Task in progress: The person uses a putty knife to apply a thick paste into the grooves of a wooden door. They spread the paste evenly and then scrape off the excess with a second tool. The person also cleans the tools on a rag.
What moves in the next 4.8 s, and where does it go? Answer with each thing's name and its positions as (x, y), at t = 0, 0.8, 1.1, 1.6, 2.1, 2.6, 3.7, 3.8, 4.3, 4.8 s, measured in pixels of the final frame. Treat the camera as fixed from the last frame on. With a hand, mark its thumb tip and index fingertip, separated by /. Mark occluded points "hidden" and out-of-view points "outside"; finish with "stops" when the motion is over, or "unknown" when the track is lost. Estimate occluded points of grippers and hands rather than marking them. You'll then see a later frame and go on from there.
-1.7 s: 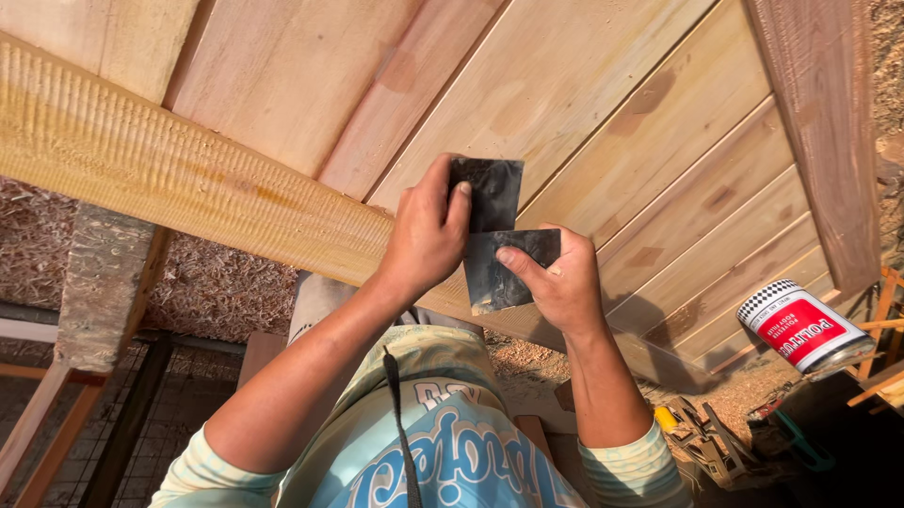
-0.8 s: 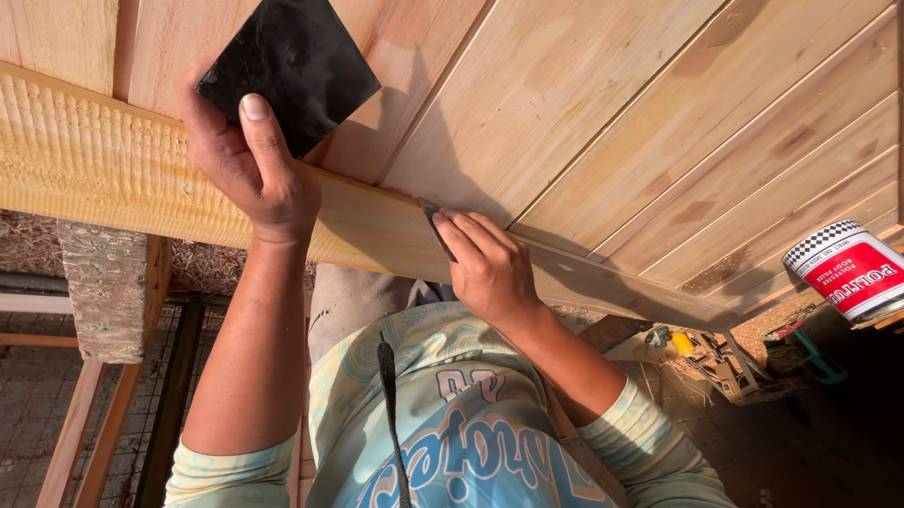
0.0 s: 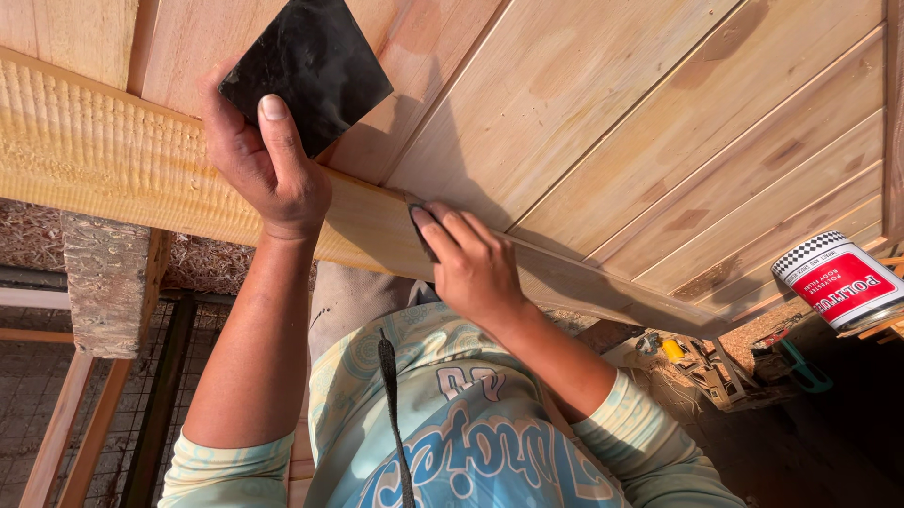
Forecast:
dark square metal scraper: (307, 79) (311, 81) (311, 81) (309, 82) (473, 167) (579, 222) (621, 235) (570, 167) (371, 161) (544, 125)
putty-smeared metal scraper: (422, 230) (402, 225) (419, 223) (437, 234) (619, 216) (630, 288) (639, 301) (598, 290) (460, 247) (735, 143)
left hand: (269, 102)/(257, 67) (273, 106)/(256, 68) (272, 108)/(259, 73) (268, 107)/(255, 73) (444, 176)/(436, 144) (555, 219)/(555, 195) (602, 226)/(613, 188) (542, 171)/(532, 132) (348, 171)/(328, 144) (527, 129)/(525, 101)
right hand: (441, 238)/(421, 210) (423, 242)/(399, 203) (449, 232)/(417, 212) (453, 245)/(432, 210) (631, 239)/(640, 191) (624, 288)/(638, 253) (641, 298)/(654, 285) (594, 282)/(613, 275) (475, 247)/(461, 227) (752, 123)/(761, 122)

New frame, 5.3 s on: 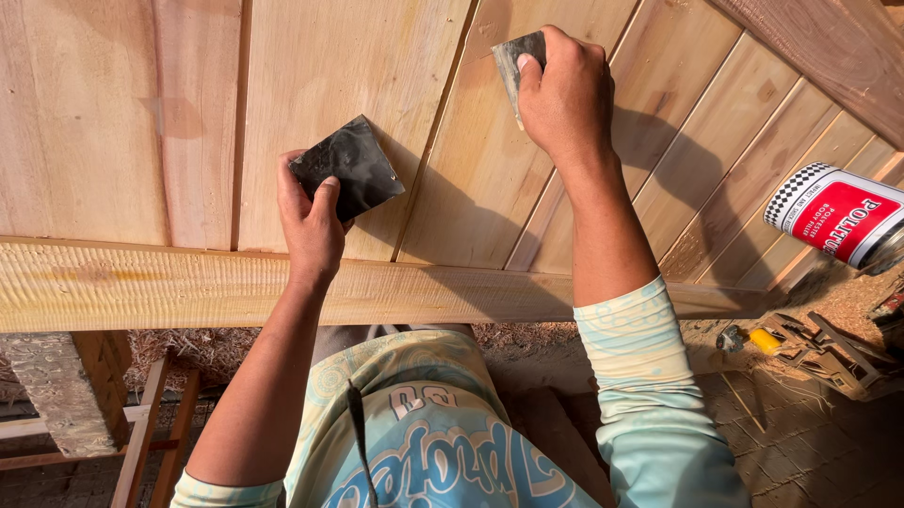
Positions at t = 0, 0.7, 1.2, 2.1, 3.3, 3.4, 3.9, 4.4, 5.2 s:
dark square metal scraper: (346, 169) (346, 183) (376, 202) (325, 203) (330, 217) (334, 229) (419, 268) (596, 370) (698, 361)
putty-smeared metal scraper: (518, 73) (524, 72) (441, 226) (387, 225) (388, 249) (388, 263) (450, 299) (601, 399) (694, 380)
left hand: (332, 177)/(317, 157) (331, 191)/(318, 174) (360, 206)/(367, 195) (332, 219)/(325, 208) (331, 236)/(327, 225) (334, 244)/(332, 233) (412, 282)/(417, 273) (589, 378)/(592, 369) (703, 360)/(696, 349)
right hand: (527, 56)/(539, 60) (528, 61)/(542, 68) (451, 205)/(449, 199) (475, 102)/(503, 46) (464, 242)/(476, 243) (470, 277)/(479, 275) (534, 339)/(527, 349) (609, 418)/(603, 401) (704, 395)/(700, 376)

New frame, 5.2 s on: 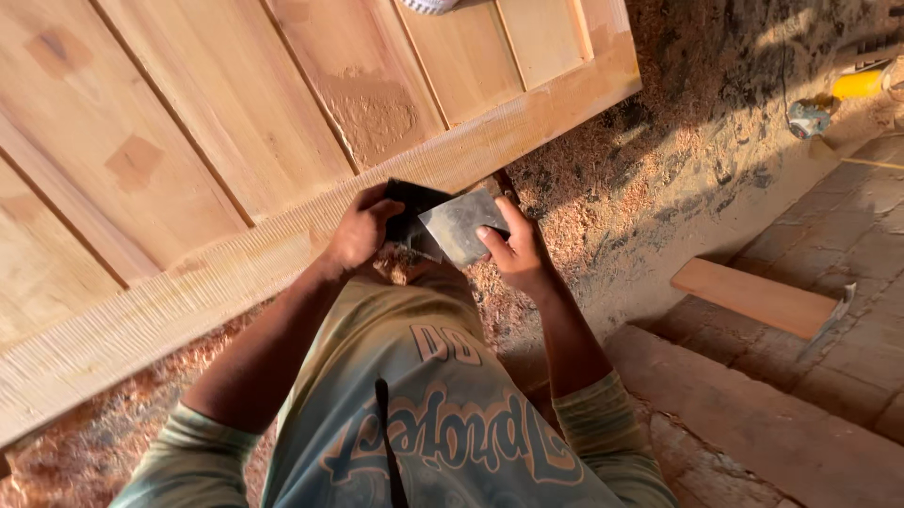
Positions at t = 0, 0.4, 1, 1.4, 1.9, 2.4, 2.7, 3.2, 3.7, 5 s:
dark square metal scraper: (411, 209) (433, 193) (462, 233) (482, 236) (490, 224) (525, 229) (510, 232) (460, 206) (404, 265) (359, 287)
putty-smeared metal scraper: (465, 226) (491, 191) (508, 229) (529, 203) (546, 199) (580, 171) (593, 203) (566, 192) (522, 213) (423, 112)
left hand: (396, 204)/(407, 198) (416, 186)/(427, 177) (454, 234)/(449, 235) (466, 234)/(452, 230) (467, 225)/(472, 230) (497, 220)/(503, 210) (485, 226)/(489, 219) (441, 211)/(444, 211) (385, 275)/(391, 281) (346, 303)/(352, 299)
right hand: (482, 233)/(480, 216) (508, 191)/(505, 168) (523, 217)/(514, 204) (537, 206)/(535, 179) (558, 210)/(561, 208) (595, 181)/(585, 167) (611, 205)/(595, 189) (573, 197)/(574, 187) (533, 215)/(527, 201) (433, 112)/(428, 102)

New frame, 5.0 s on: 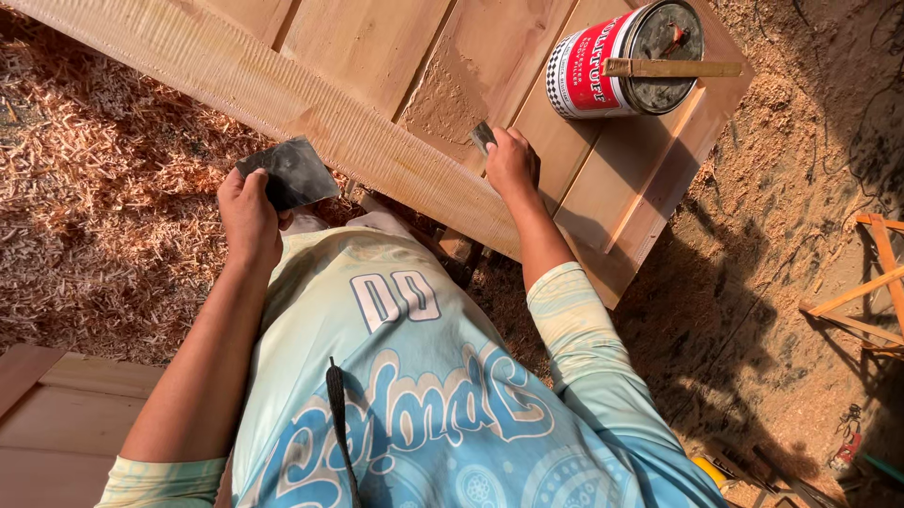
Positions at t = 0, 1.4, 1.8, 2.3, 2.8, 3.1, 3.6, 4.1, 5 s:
dark square metal scraper: (290, 174) (287, 173) (283, 174) (282, 176) (276, 176) (278, 177) (277, 178) (273, 178) (269, 177)
putty-smeared metal scraper: (483, 137) (467, 132) (463, 127) (450, 124) (455, 121) (459, 120) (460, 102) (445, 96) (441, 98)
left hand: (262, 172)/(270, 174) (261, 169)/(269, 174) (257, 171)/(263, 177) (257, 174)/(261, 181) (251, 174)/(257, 180) (252, 174)/(259, 180) (250, 176)/(255, 182) (248, 174)/(254, 180) (244, 175)/(248, 183)
right hand: (489, 145)/(493, 136) (474, 141)/(479, 137) (469, 136)/(475, 132) (457, 133)/(462, 130) (462, 130)/(468, 126) (468, 128)/(474, 125) (467, 109)/(474, 107) (455, 103)/(461, 100) (451, 107)/(456, 103)

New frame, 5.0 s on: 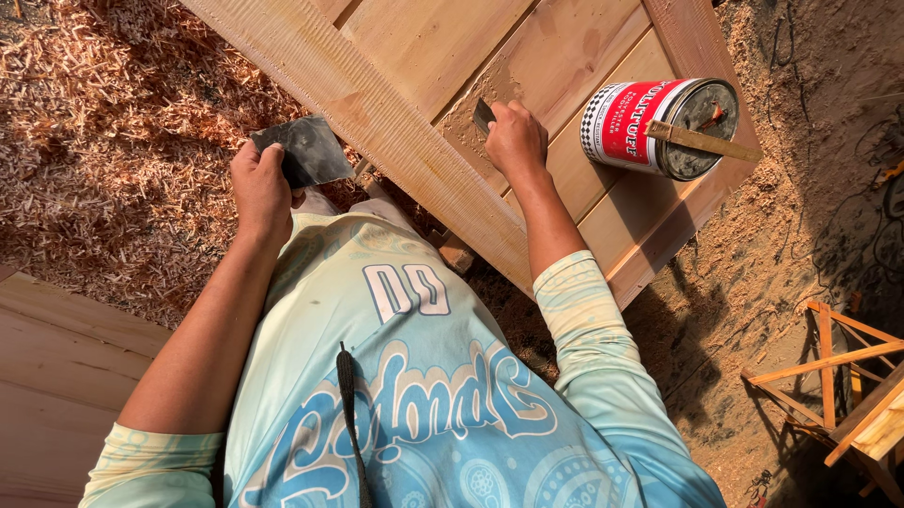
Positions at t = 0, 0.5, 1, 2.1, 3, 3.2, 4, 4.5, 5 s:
dark square metal scraper: (302, 152) (302, 152) (301, 155) (304, 153) (304, 152) (305, 152) (309, 150) (321, 149) (324, 147)
putty-smeared metal scraper: (484, 114) (496, 116) (513, 100) (521, 111) (498, 92) (491, 91) (530, 121) (536, 163) (538, 179)
left hand: (278, 145)/(280, 154) (278, 146)/(282, 153) (275, 146)/(281, 155) (281, 146)/(286, 153) (279, 146)/(284, 153) (279, 145)/(285, 152) (284, 141)/(287, 150) (296, 136)/(301, 145) (300, 135)/(305, 142)
right hand: (492, 125)/(498, 123) (501, 126)/(506, 124) (518, 111)/(521, 105) (526, 120)/(531, 114) (505, 101)/(510, 98) (500, 100)/(506, 97) (536, 114)/(542, 121) (543, 158)/(549, 167) (544, 176)/(549, 187)

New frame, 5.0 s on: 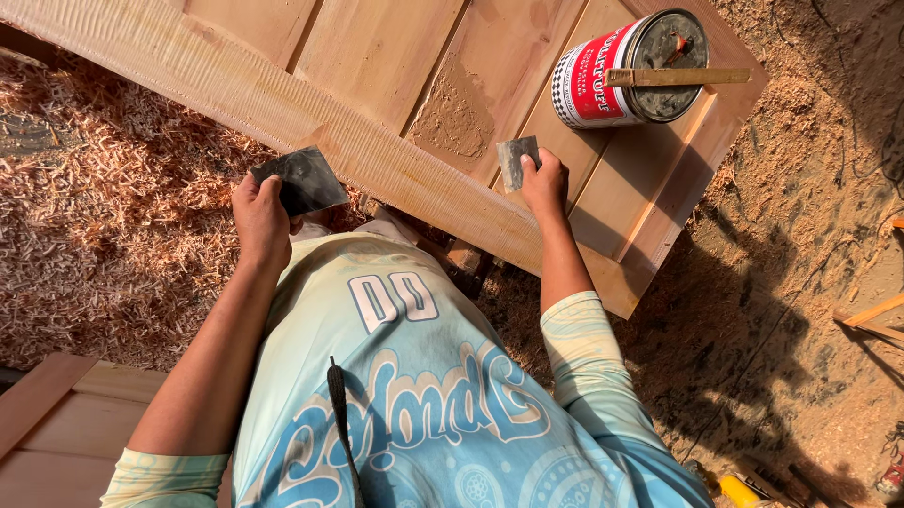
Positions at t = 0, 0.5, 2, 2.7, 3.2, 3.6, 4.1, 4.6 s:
dark square metal scraper: (299, 182) (321, 176) (281, 106) (282, 110) (302, 100) (283, 98) (294, 95) (288, 106)
putty-smeared metal scraper: (518, 161) (514, 177) (501, 232) (511, 229) (548, 213) (549, 224) (716, 146) (714, 53)
left hand: (274, 177)/(281, 182) (298, 163)/(303, 174) (259, 117)/(256, 113) (254, 119)/(234, 114) (288, 84)/(281, 67) (319, 94)/(316, 78) (306, 104)/(304, 92) (272, 118)/(271, 103)
right hand: (523, 156)/(532, 165) (523, 169)/(527, 181) (512, 236)/(510, 237) (520, 224)/(521, 222) (559, 209)/(566, 207) (557, 220)/(559, 216) (717, 145)/(717, 142) (725, 60)/(730, 52)

